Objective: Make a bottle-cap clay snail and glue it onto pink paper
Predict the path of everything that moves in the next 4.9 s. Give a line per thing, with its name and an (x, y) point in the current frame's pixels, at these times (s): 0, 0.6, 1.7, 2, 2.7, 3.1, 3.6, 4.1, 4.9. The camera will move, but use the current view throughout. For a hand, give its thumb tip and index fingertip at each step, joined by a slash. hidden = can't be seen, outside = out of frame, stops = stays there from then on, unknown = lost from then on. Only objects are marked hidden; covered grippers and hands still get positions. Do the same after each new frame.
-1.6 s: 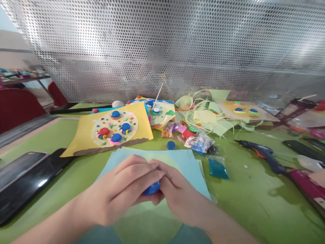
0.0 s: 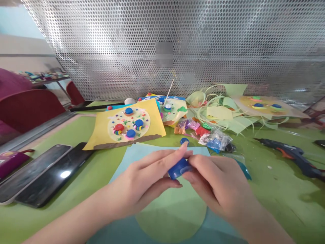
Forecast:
blue bottle cap: (179, 168) (169, 165) (170, 193) (171, 196) (173, 201) (171, 196) (173, 197) (171, 198) (173, 201)
left hand: (174, 180)/(192, 147) (168, 159)/(174, 173) (163, 180)/(152, 195) (163, 184)/(150, 198) (165, 186)/(150, 201) (162, 185)/(149, 198) (164, 187)/(152, 201) (161, 189)/(147, 201) (160, 200)/(148, 203)
right hand: (185, 170)/(191, 180) (175, 181)/(181, 182) (179, 192)/(170, 200) (174, 196)/(171, 203) (178, 197)/(172, 202) (177, 200)/(170, 200) (184, 197)/(173, 207) (182, 196)/(174, 206) (186, 205)/(180, 213)

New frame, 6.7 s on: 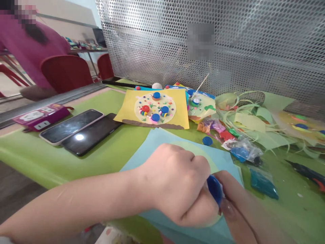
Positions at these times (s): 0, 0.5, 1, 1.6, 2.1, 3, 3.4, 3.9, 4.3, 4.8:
blue bottle cap: (215, 190) (213, 188) (215, 188) (212, 186) (219, 193) (219, 197) (216, 168) (245, 163) (252, 175) (242, 179)
left hand: (196, 188)/(191, 188) (198, 186)/(191, 191) (202, 187)/(192, 184) (202, 185)/(194, 180) (197, 178)/(193, 190) (204, 192)/(201, 202) (208, 159)/(200, 173) (218, 162)/(203, 166) (218, 163)/(232, 159) (216, 168)/(224, 172)

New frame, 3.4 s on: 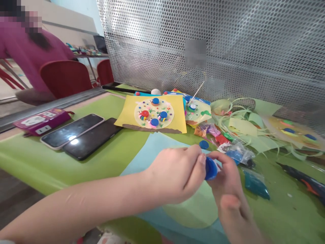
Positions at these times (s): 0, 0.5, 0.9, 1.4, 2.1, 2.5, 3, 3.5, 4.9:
blue bottle cap: (210, 169) (234, 163) (241, 173) (233, 177) (227, 181) (220, 179) (232, 186) (224, 180) (226, 184)
left hand: (203, 160)/(197, 174) (212, 163)/(199, 167) (212, 163)/(224, 160) (211, 168)/(217, 172) (203, 176)/(207, 179) (195, 169)/(194, 185) (205, 178)/(207, 189) (200, 174)/(201, 189) (204, 175)/(201, 189)
right hand: (231, 197)/(207, 159) (241, 169)/(226, 148) (260, 167)/(231, 152) (225, 175)/(223, 153) (218, 181)/(217, 159) (212, 186)/(209, 168) (222, 177)/(219, 180) (216, 181)/(216, 171) (221, 181)/(219, 181)

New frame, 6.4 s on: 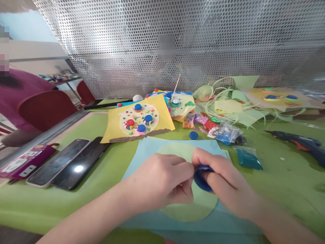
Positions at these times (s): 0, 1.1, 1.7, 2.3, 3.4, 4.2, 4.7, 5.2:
blue bottle cap: (204, 178) (215, 189) (213, 190) (207, 181) (209, 179) (205, 161) (186, 156) (183, 158)
left hand: (176, 177)/(178, 187) (187, 175)/(183, 188) (182, 179)/(184, 196) (183, 177)/(184, 193) unknown
right hand: (201, 172)/(205, 179) (204, 183)/(205, 186) (204, 179)/(205, 188) (203, 174)/(207, 183) (211, 178)/(196, 173) (205, 165)/(194, 154) (188, 160)/(181, 159) (186, 160)/(185, 164)

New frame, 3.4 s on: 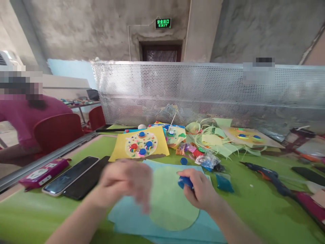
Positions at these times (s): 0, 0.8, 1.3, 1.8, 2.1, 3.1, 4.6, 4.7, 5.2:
blue bottle cap: (185, 182) (185, 173) (175, 174) (174, 177) (174, 180) (174, 168) (174, 178) (175, 179) (173, 184)
right hand: (188, 183)/(178, 177) (185, 177)/(178, 167) (177, 178)/(172, 177) (176, 178)/(175, 180) (176, 181)/(176, 184) (173, 173)/(169, 165) (171, 177)/(173, 180) (173, 176)/(174, 180) (173, 177)/(169, 183)

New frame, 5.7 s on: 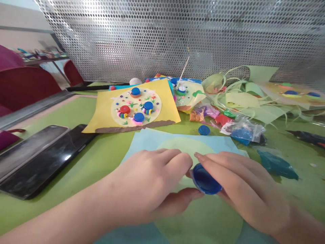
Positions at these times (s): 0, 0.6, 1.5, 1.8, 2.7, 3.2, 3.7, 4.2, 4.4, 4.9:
blue bottle cap: (206, 179) (191, 187) (201, 193) (197, 197) (204, 211) (205, 207) (207, 190) (198, 182) (198, 180) (198, 184)
left hand: (196, 187)/(185, 180) (186, 187)/(171, 191) (188, 186)/(180, 195) (186, 186)/(174, 198) (190, 199)/(183, 212) (186, 191)/(195, 204) (192, 196)/(185, 214) (182, 184)/(176, 209) (184, 186)/(181, 212) (178, 192)/(180, 216)
right hand: (215, 179)/(192, 165) (201, 179)/(188, 175) (202, 183)/(202, 199) (202, 183)/(200, 201) (216, 194)/(211, 220) (221, 196)/(203, 205) (228, 190)/(201, 174) (218, 177)/(197, 171) (219, 177)/(198, 170) (215, 179)/(195, 168)

